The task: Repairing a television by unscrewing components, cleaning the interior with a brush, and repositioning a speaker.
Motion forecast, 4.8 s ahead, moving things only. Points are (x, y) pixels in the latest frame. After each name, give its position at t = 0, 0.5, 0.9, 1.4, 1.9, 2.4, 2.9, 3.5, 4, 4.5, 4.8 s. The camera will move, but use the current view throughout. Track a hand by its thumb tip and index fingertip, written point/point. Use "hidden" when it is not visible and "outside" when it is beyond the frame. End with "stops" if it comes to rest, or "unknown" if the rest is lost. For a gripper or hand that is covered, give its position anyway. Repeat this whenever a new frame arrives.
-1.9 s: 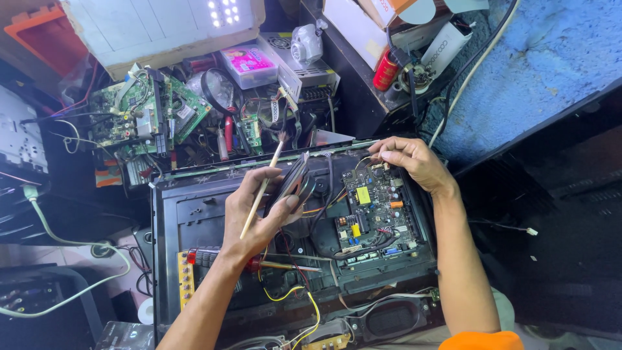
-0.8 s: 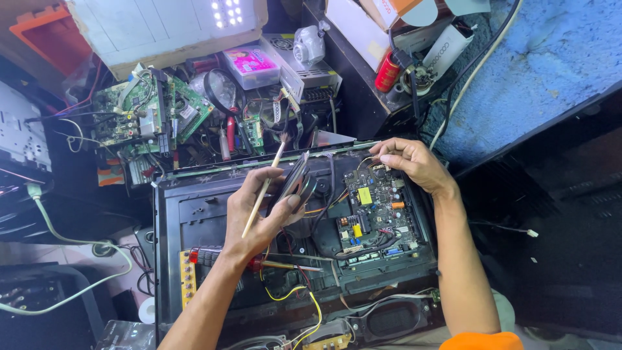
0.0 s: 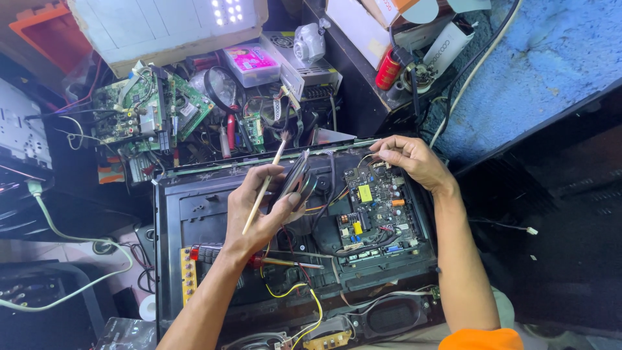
wooden-handled paintbrush: (264, 186) (266, 184) (265, 187) (267, 186) (218, 179) (242, 180) (229, 190) (247, 211) (243, 208) (248, 204) (246, 196)
black oval speaker: (296, 180) (298, 178) (294, 181) (306, 189) (309, 189) (307, 194) (304, 199) (299, 203) (299, 206) (300, 205) (306, 202)
left hand: (295, 197)/(281, 171) (297, 198)/(281, 172) (301, 201)/(280, 171) (303, 203)/(279, 168) (217, 176)/(240, 174) (255, 172)/(263, 175) (245, 181)/(255, 190) (277, 208)/(276, 205) (271, 207)/(270, 203) (269, 202)/(271, 202) (262, 193)/(269, 197)
right hand: (379, 154)/(380, 157) (380, 148)/(378, 148) (323, 186)/(320, 153) (314, 162)/(297, 159) (320, 151)/(291, 157) (319, 158)/(303, 182) (313, 157)/(288, 176) (298, 182)/(286, 185) (291, 185)/(284, 186) (301, 175)/(290, 186) (307, 163)/(295, 182)

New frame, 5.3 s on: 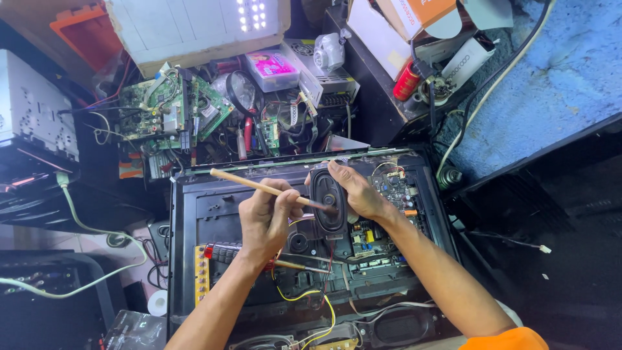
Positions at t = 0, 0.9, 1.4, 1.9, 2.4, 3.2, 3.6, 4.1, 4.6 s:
wooden-handled paintbrush: (274, 192) (266, 186) (277, 192) (263, 195) (276, 198) (250, 201) (268, 197) (274, 193) (272, 191)
left hand: (293, 190)/(297, 199) (284, 183)/(292, 193) (302, 191)/(305, 197) (281, 189)/(288, 198) (305, 195)/(308, 193) (270, 189)/(281, 195) (287, 191)/(291, 205) (292, 192)/(297, 201) (293, 190)/(298, 200)
right hand: (333, 164)/(310, 182) (330, 164)/(310, 184) (334, 173)/(322, 160) (331, 164)/(312, 183) (334, 163)/(333, 189) (335, 163)/(314, 185) (330, 159)/(308, 187) (329, 159)/(304, 170) (335, 161)/(313, 189)

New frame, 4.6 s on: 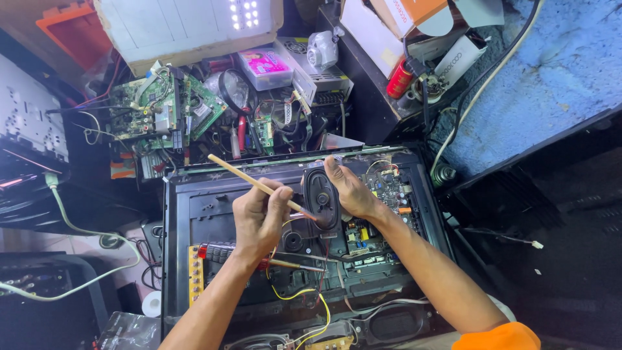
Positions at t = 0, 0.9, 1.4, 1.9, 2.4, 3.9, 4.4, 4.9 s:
wooden-handled paintbrush: (267, 191) (268, 200) (270, 212) (281, 199) (279, 195) (267, 201) (263, 200) (279, 194)
left hand: (288, 189)/(293, 199) (297, 190)/(300, 184) (297, 202)/(295, 195) (308, 205)/(300, 207) (305, 200)/(305, 208) (295, 187)/(298, 182) (290, 187)/(293, 183) (296, 193)/(303, 202)

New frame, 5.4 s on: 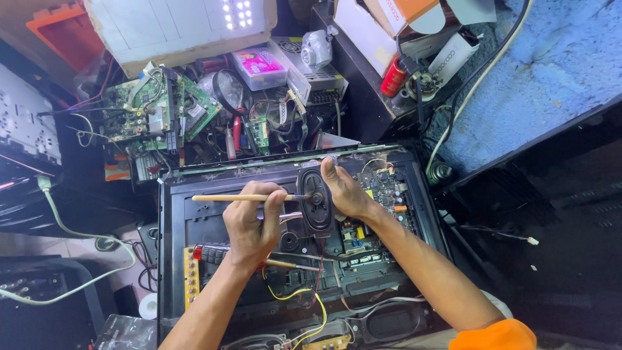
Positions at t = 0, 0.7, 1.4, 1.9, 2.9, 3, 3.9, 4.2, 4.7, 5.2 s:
wooden-handled paintbrush: (254, 197) (255, 193) (273, 213) (269, 209) (273, 208) (269, 210) (270, 210) (277, 200) (244, 191) (282, 180)
left hand: (280, 191)/(286, 196) (281, 187)/(289, 193) (306, 209)/(305, 210) (297, 200)/(297, 202) (299, 203)/(299, 208) (296, 201)/(296, 206) (299, 207)/(299, 212) (299, 202)/(302, 215) (267, 186)/(274, 199) (287, 187)/(278, 187)
right hand: (332, 165)/(305, 183) (329, 162)/(319, 187) (329, 163)/(307, 188) (330, 164)/(306, 186) (331, 164)/(306, 188) (331, 164)/(306, 187) (331, 164)/(304, 184) stops

